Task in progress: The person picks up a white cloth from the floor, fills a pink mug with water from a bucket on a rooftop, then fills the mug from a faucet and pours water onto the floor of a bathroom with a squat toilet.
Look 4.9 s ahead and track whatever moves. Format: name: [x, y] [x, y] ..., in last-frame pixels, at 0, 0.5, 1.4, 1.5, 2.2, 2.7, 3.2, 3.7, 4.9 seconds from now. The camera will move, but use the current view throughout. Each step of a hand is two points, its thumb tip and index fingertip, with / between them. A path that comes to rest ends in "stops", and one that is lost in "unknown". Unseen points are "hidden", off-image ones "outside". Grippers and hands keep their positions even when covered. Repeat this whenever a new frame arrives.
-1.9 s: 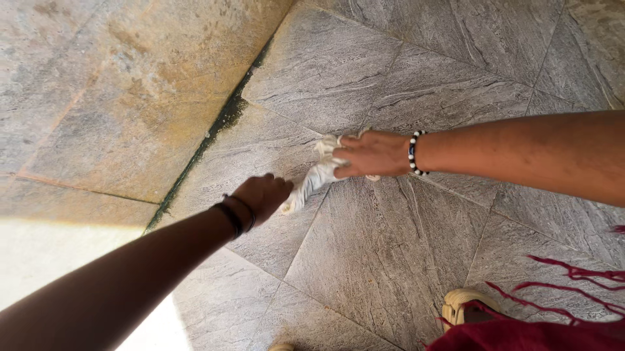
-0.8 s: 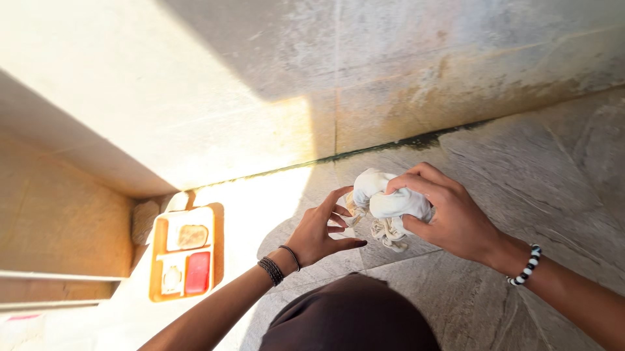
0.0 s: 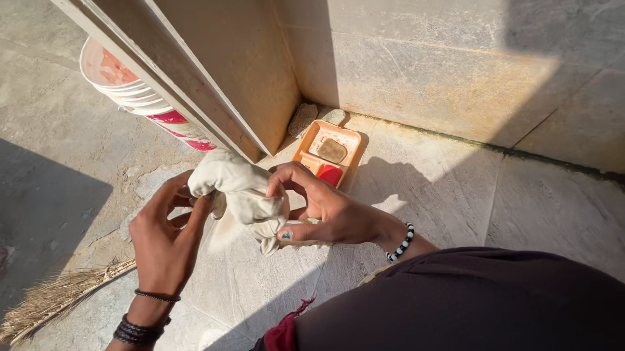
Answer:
white cloth: [242, 195] [253, 225] hidden hidden hidden [271, 219] stops
left hand: [212, 201]/[201, 177] [263, 250]/[256, 223] unknown
right hand: [288, 234]/[270, 192] [349, 217]/[340, 182] outside unknown

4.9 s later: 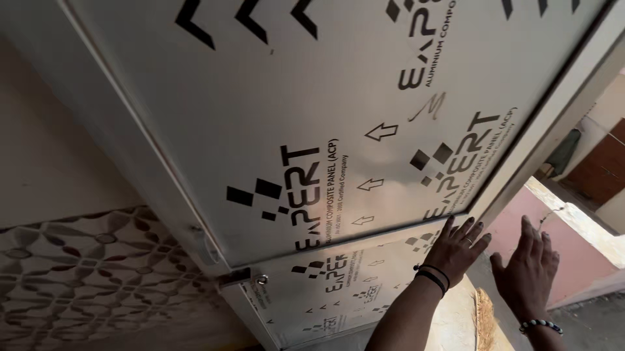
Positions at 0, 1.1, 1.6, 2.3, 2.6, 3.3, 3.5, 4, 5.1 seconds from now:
left hand: [462, 254]/[485, 235] [471, 258]/[517, 242] [564, 275]/[624, 260] outside outside outside outside outside outside
right hand: [494, 257]/[527, 222] [523, 305]/[566, 264] outside outside outside outside outside outside outside

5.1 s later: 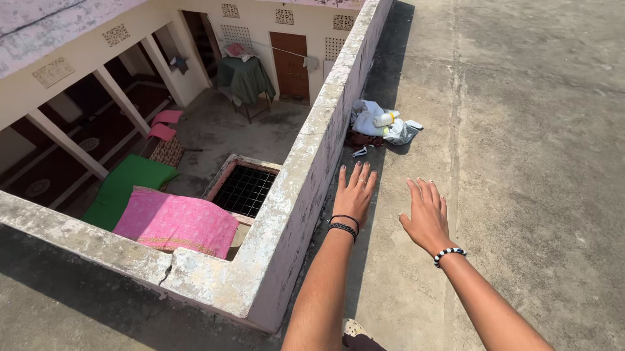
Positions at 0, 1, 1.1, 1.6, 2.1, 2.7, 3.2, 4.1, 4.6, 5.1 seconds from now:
left hand: [360, 198]/[373, 168] outside outside outside outside outside outside outside outside outside
right hand: [401, 216]/[410, 180] outside outside outside outside outside outside outside outside outside

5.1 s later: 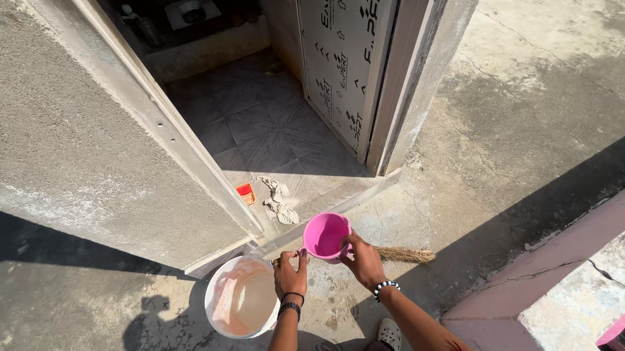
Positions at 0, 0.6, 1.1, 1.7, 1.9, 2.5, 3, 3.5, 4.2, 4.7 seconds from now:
pink plastic mug: [327, 237] [360, 197] [310, 123] [278, 61] [270, 43] outside [139, 4] [100, 0] [84, 0] [96, 11]
left hand: [304, 252]/[292, 257] [342, 211]/[331, 206] [295, 138]/[287, 139] [269, 79]/[266, 84] [264, 62]/[260, 67] [215, 14]/[214, 24] [147, 21]/[149, 31] [103, 10]/[108, 20] [89, 9]/[96, 20] [95, 19]/[99, 29]
right hand: [342, 258]/[343, 246] [375, 216]/[377, 205] [325, 138]/[326, 126] [294, 68]/[290, 55] [286, 48]/[279, 36] outside outside outside outside outside

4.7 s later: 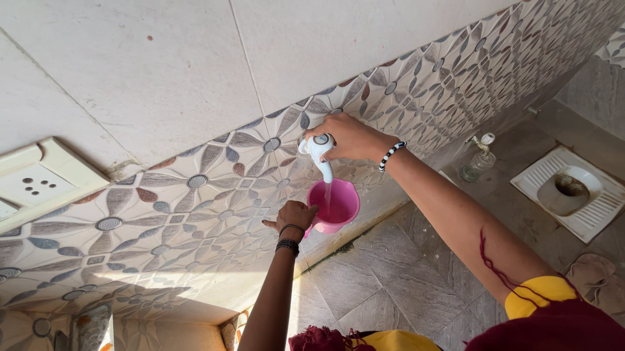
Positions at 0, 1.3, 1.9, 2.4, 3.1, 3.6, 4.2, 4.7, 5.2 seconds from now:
pink plastic mug: [332, 205] [334, 193] [332, 193] [329, 194] [329, 203] [333, 204] [335, 204] [339, 204] [343, 224]
left hand: [316, 210]/[308, 216] [315, 191]/[312, 200] [312, 190]/[308, 199] [309, 194]/[308, 204] [309, 202]/[308, 210] [313, 201]/[312, 210] [315, 199]/[314, 208] [317, 198]/[314, 208] [323, 224]/[320, 232]
right hand: [325, 163]/[305, 138] [328, 148]/[307, 134] [330, 148]/[308, 133] [329, 148]/[308, 133] [326, 153]/[310, 132] [323, 153]/[312, 129] [316, 151]/[320, 127] [318, 147]/[329, 137] [376, 219]/[370, 189]

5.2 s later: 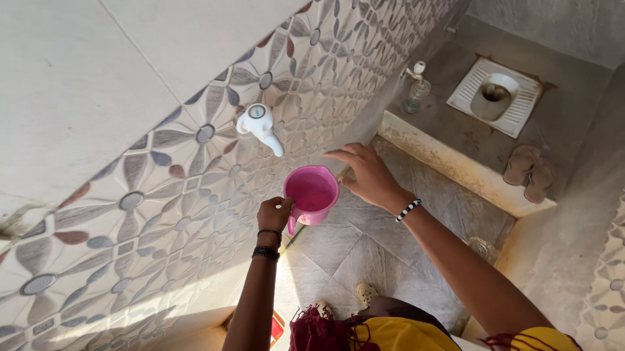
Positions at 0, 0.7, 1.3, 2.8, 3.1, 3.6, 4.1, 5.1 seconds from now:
pink plastic mug: [311, 193] [381, 225] [388, 210] [396, 180] [389, 211] [378, 232] [409, 232] [319, 228]
left hand: [291, 199]/[291, 208] [362, 232]/[356, 236] [372, 215]/[366, 209] [376, 184]/[376, 178] [371, 206]/[372, 201] [376, 215]/[376, 213] [408, 218]/[404, 215] [313, 242]/[312, 251]
right hand: [340, 180]/[325, 152] [391, 241]/[396, 233] [395, 213]/[400, 209] [395, 192]/[401, 190] [387, 219]/[391, 220] [391, 229]/[389, 238] [418, 234]/[419, 237] [350, 207]/[345, 186]

